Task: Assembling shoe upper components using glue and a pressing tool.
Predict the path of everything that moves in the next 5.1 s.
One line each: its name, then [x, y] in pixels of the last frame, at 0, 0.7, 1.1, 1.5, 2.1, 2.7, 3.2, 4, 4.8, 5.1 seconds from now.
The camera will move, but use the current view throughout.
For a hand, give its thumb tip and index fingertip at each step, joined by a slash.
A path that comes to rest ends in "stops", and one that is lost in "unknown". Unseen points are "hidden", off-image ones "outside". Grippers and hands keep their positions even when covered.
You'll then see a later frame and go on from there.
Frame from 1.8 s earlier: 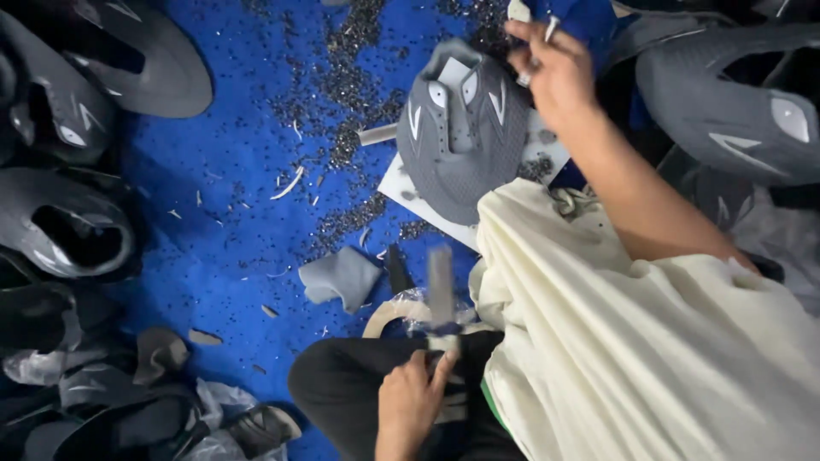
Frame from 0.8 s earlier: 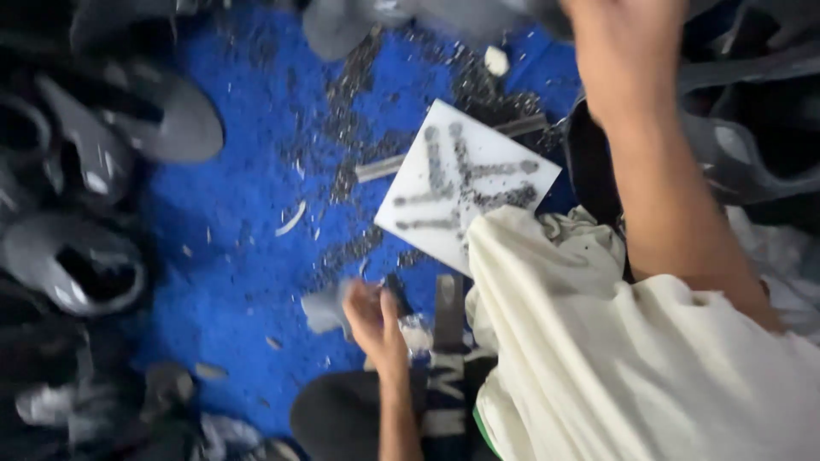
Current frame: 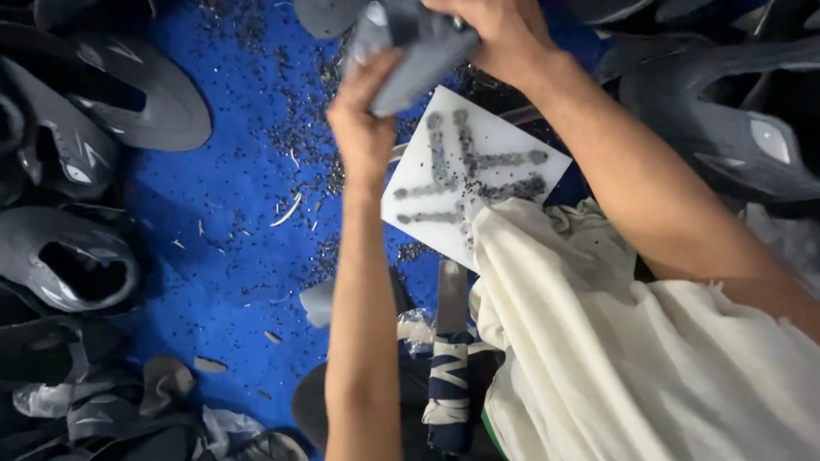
grey shoe upper: [410, 58] [451, 151] [449, 150] [442, 148] stops
metal hole punch: hidden hidden hidden [455, 120] [453, 160] [459, 115] [455, 93] [451, 111] [464, 72] [429, 125]
flat metal bar with wrapped handle: [450, 346] [450, 346] [450, 346] [440, 315] [289, 425] [258, 367] [363, 225] [402, 271] [408, 225] [272, 310]
left hand: [389, 101]/[400, 68] [427, 208]/[444, 178] [463, 251]/[465, 214] [467, 348]/[426, 308] [424, 362]/[342, 318] [425, 322]/[383, 319] [439, 276]/[410, 274] [453, 248]/[415, 236] [450, 264]/[424, 254] [417, 323]/[378, 323]

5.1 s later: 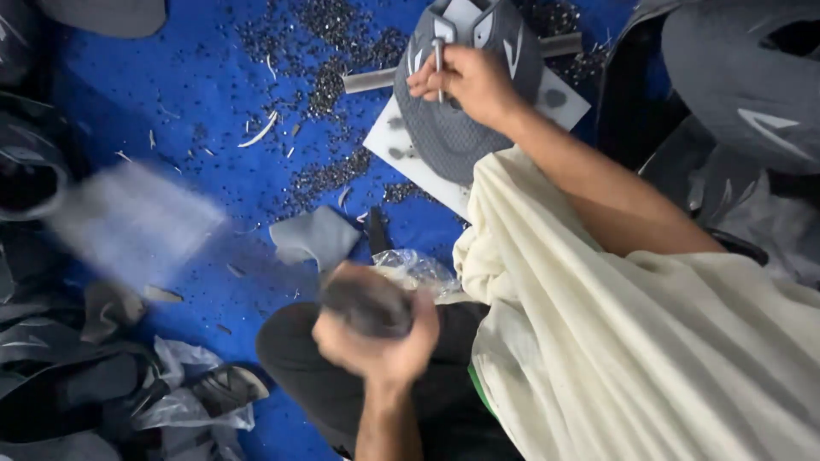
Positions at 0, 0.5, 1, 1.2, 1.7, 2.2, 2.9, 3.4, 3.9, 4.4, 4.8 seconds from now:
grey shoe upper: [464, 92] [464, 92] [464, 92] [464, 92] [464, 92] [464, 92] [464, 92] outside hidden hidden hidden
grey shoe upper: hidden hidden hidden hidden hidden hidden hidden hidden outside [457, 45] [457, 9]
metal hole punch: [439, 69] [441, 69] [439, 59] [440, 40] [447, 18] [449, 8] [563, 45] [539, 89] [482, 132] [543, 108] hidden
flat metal bar with wrapped handle: [263, 262] [389, 183] [391, 171] [302, 372] [301, 350] [233, 227] [441, 290] stops
left hand: [423, 288]/[380, 285] [436, 238]/[405, 232] [433, 224]/[405, 216] [418, 244]/[370, 243] [427, 240]/[377, 238] [421, 240]/[377, 235] [408, 255]/[378, 237] outside outside [469, 146]/[451, 90] [452, 122]/[449, 48]
right hand: [429, 75]/[424, 78] [431, 74]/[424, 73] [428, 64]/[421, 66] [429, 41]/[427, 47] [436, 19]/[431, 23] outside/[432, 6] [581, 23]/[552, 14] [549, 73]/[528, 92] [473, 135]/[464, 152] [533, 120]/[519, 85] [511, 74]/[487, 8]

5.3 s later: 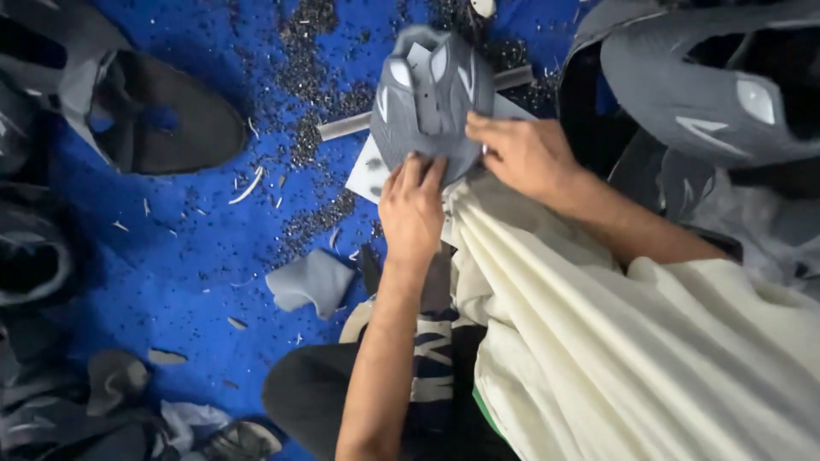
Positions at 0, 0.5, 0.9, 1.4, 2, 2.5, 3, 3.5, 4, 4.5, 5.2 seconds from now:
grey shoe upper: [432, 105] [427, 102] [427, 126] stops
metal hole punch: hidden hidden [447, 107] [434, 116] [438, 83] [437, 77] [435, 72] [443, 64] [447, 55] [451, 47] [420, 93]
flat metal bar with wrapped handle: [434, 333] [434, 333] [437, 311] [332, 252] [353, 222] [428, 186] [330, 406] [288, 376] [345, 190] [394, 198] [395, 192]
left hand: [432, 192]/[439, 159] [447, 214]/[444, 184] [455, 339]/[409, 305] [423, 347]/[347, 296] [420, 275]/[392, 271] [444, 248]/[415, 234] [306, 366]/[305, 329] [432, 291]/[385, 281] [433, 257]/[387, 255] [432, 238]/[408, 231] [419, 247]/[396, 246]
right hand: [487, 169]/[468, 144] [486, 171]/[469, 146] [440, 106]/[438, 109] [429, 124]/[428, 122] [437, 66]/[434, 79] [433, 119]/[421, 113] [428, 87]/[427, 94] [432, 60]/[431, 68] unknown

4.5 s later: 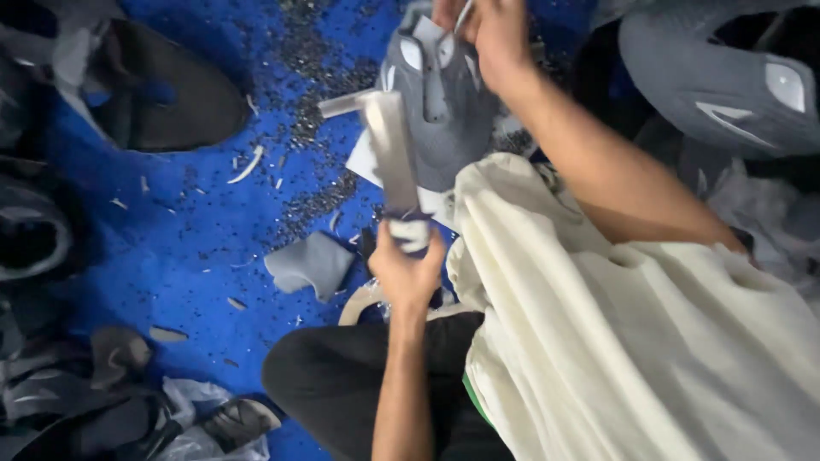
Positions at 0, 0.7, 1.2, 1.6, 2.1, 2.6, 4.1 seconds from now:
grey shoe upper with black lining: [151, 87] [151, 87] [151, 87] [151, 87] [151, 87] [151, 87] [126, 89]
metal hole punch: [463, 18] [428, 68] [405, 102] [417, 57] [411, 42] [417, 25] [462, 179]
flat metal bar with wrapped handle: [398, 179] [399, 172] [395, 202] [343, 367] [346, 351] [261, 400] [422, 305]
left hand: [437, 221]/[412, 213] [422, 231]/[399, 229] [425, 231]/[391, 220] [423, 265]/[368, 264] [420, 234]/[376, 233] [402, 265]/[339, 268] [224, 103]/[172, 75]
right hand: [453, 1]/[449, 17] [408, 107]/[397, 104] [409, 88]/[405, 91] [407, 54]/[405, 56] [410, 42]/[405, 44] [411, 3]/[403, 12] [453, 175]/[451, 193]

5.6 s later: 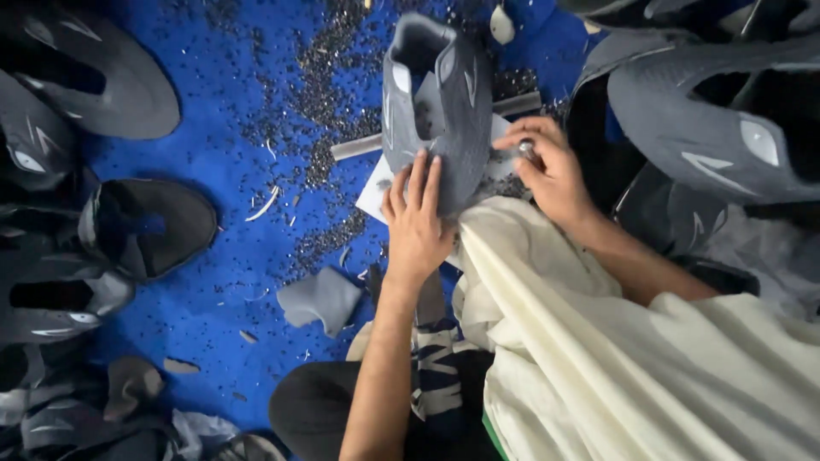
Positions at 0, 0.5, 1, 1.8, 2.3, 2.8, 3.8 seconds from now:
grey shoe upper: [436, 115] [438, 97] [430, 131] [428, 122] [449, 140] [454, 143] [427, 159]
metal hole punch: [527, 150] [484, 96] [521, 102] hidden hidden hidden hidden
left hand: [448, 221]/[434, 159] [395, 160]/[417, 118] [380, 177]/[332, 150] [422, 190]/[418, 144] [437, 223]/[448, 187] [463, 240]/[462, 205] [482, 308]/[474, 277]
right hand: [519, 156]/[503, 145] [491, 109]/[460, 74] [531, 105]/[519, 82] [493, 155]/[450, 102] [516, 192]/[481, 162] [513, 210]/[492, 168] [554, 217]/[534, 199]

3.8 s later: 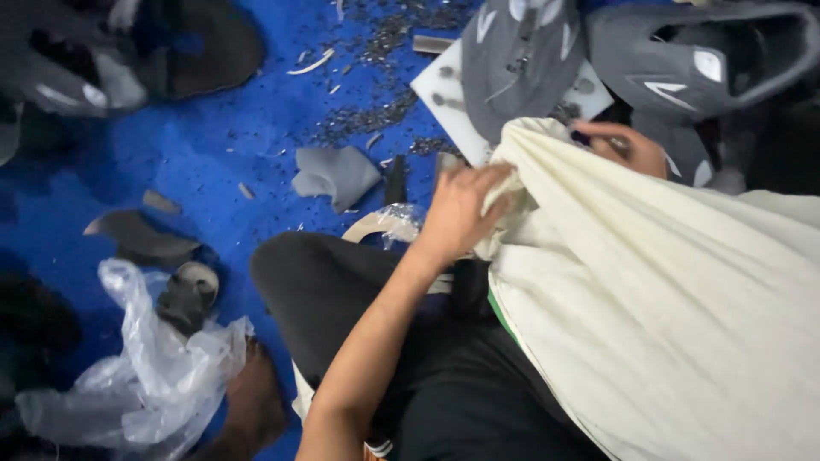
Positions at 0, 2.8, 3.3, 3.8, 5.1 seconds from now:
grey fabric scrap: [336, 175] [336, 175] [328, 155] [384, 157] [460, 130]
dark sandal: [190, 295] [235, 291] [242, 313] stops
left hand: [507, 201]/[510, 170] [251, 292]/[260, 291] [346, 191]/[292, 142] [337, 165]/[327, 147] [559, 281]/[543, 277]

